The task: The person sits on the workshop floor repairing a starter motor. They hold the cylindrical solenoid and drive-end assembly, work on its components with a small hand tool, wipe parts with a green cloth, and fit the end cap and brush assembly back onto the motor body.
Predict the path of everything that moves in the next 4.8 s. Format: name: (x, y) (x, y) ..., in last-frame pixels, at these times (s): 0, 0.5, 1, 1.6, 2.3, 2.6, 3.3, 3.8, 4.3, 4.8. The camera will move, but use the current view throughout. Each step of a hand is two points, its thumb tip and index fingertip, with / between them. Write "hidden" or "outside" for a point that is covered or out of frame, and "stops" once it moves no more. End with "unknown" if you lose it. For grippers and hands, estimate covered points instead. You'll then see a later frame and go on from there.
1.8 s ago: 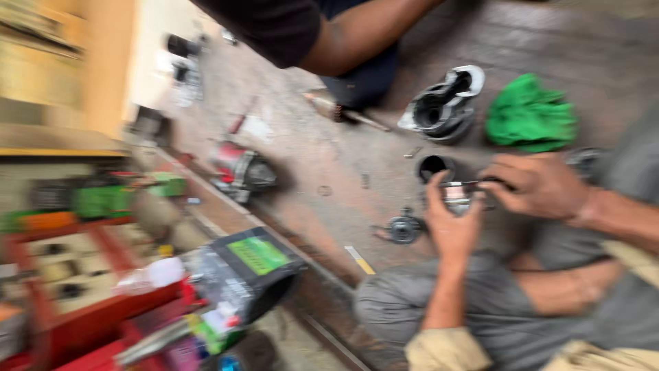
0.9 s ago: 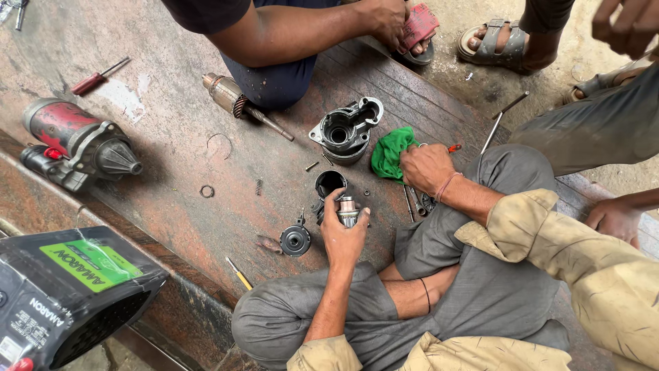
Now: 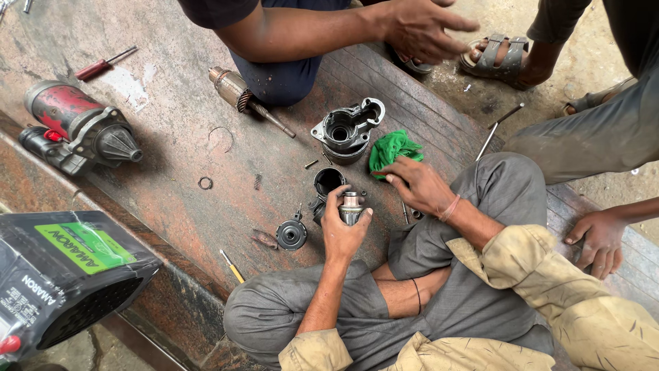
thin red saw blade: (381, 173) (367, 198) (367, 204) stops
right hand: (388, 179)/(381, 172) (377, 207)/(370, 194) (375, 213)/(372, 202) stops

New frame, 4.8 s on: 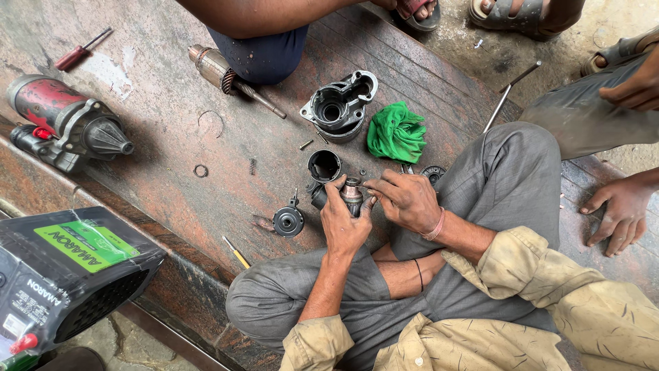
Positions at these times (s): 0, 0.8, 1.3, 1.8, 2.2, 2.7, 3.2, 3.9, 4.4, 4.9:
thin red saw blade: (364, 185) (364, 183) (366, 181) (372, 177) (372, 174) (412, 116) (454, 121) (416, 129) (370, 180) (364, 182)
right hand: (373, 195)/(368, 183) (376, 193)/(367, 181) (377, 189)/(368, 177) (374, 183)/(373, 172) (374, 181)/(375, 170) (416, 117)/(419, 112) (395, 137)/(411, 137) (397, 143)/(422, 129) (376, 186)/(373, 175) (378, 192)/(375, 180)

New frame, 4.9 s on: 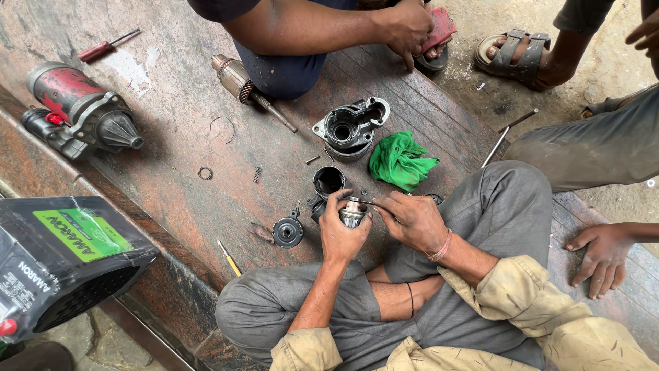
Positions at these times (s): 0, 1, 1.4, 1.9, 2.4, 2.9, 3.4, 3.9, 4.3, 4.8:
thin red saw blade: (366, 202) (369, 210) (369, 210) (368, 211) (368, 211) (369, 204) (378, 192) (373, 197) stops
right hand: (378, 213)/(376, 201) (376, 219)/(373, 208) (375, 219)/(374, 207) (374, 219)/(373, 208) (373, 218)/(371, 208) (375, 209)/(376, 201) (382, 195)/(383, 188) (381, 203)/(381, 194) stops

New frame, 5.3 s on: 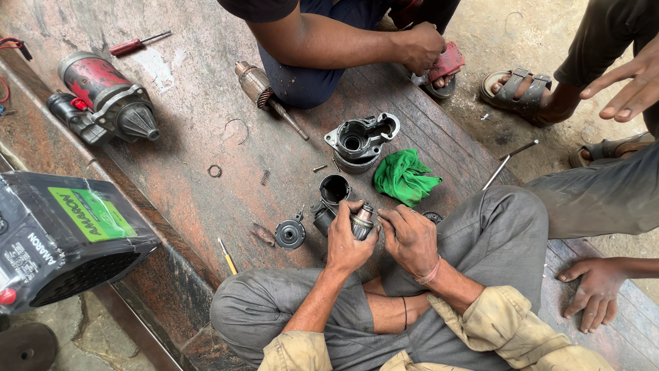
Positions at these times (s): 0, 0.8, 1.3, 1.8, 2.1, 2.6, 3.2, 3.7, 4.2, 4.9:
thin red saw blade: (376, 213) (373, 217) (381, 204) (383, 199) (397, 182) (432, 178) (475, 172) (433, 169) (424, 167) (419, 173)
left hand: (378, 227)/(359, 204) (373, 229)/(362, 205) (364, 226)/(349, 200) stops
right hand: (382, 220)/(381, 212) (377, 225)/(378, 216) (384, 208)/(385, 204) (390, 204)/(383, 199) (407, 189)/(404, 177) (419, 179)/(426, 174) (398, 179)/(429, 174) (423, 168)/(437, 170) (401, 181)/(438, 178) (409, 176)/(427, 176)

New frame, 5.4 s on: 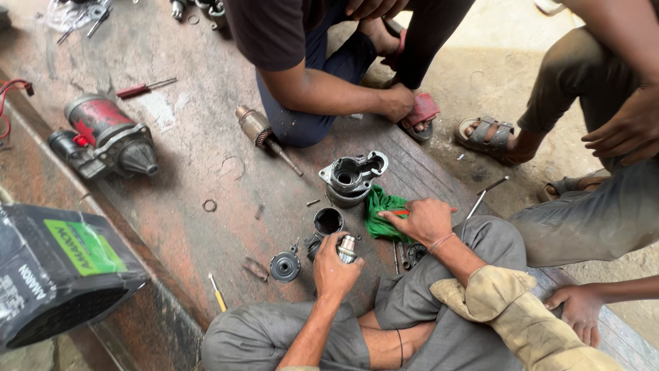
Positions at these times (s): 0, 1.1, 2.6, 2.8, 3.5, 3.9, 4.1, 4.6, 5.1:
small metal motor armature: (346, 249) (340, 250) (336, 263) (336, 263) (339, 266) (340, 268) (343, 270) (339, 266) (339, 262)
thin red saw blade: (399, 212) (443, 218) (358, 242) (358, 245) (355, 247) stops
left hand: (359, 260)/(345, 235) (353, 259)/(337, 234) (333, 259)/(344, 232) (333, 258)/(341, 238) (341, 263)/(339, 244) (344, 266)/(341, 245) (348, 267)/(343, 248) (342, 264)/(339, 242) (352, 267)/(339, 244)
right hand: (382, 217)/(411, 217) (381, 217)/(403, 217) (363, 248)/(364, 240) (360, 250)/(365, 243) (359, 253)/(365, 249) (363, 257)/(365, 250) (358, 254)/(361, 249) (361, 251)/(362, 245) (363, 260)/(363, 247)

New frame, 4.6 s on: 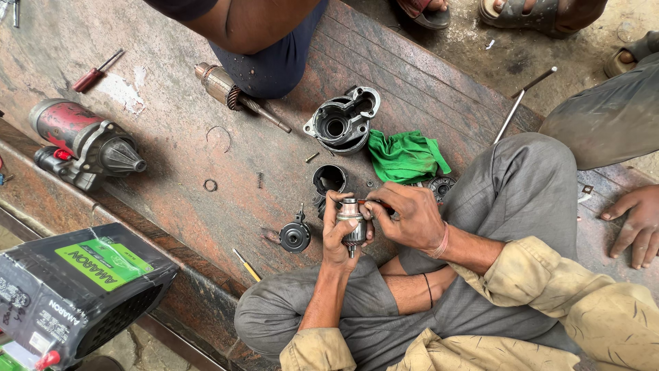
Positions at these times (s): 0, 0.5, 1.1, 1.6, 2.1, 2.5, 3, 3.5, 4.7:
small metal motor armature: (351, 223) (352, 216) (351, 211) (353, 212) (354, 214) (353, 212) (354, 213) (355, 211) (351, 207)
left hand: (353, 222)/(347, 196) (367, 219)/(349, 197) (367, 213)/(350, 185) (369, 211)/(348, 191) (371, 211)/(344, 195) (368, 211)/(344, 181) (370, 213)/(344, 194) (370, 210)/(350, 188) (373, 210)/(355, 191)
right hand: (371, 205)/(370, 198) (376, 210)/(373, 198) (374, 197)/(374, 188) (376, 209)/(368, 197) (380, 213)/(370, 197) (380, 214)/(370, 198) (381, 216)/(370, 199) (374, 209)/(370, 197) (370, 204)/(367, 194)

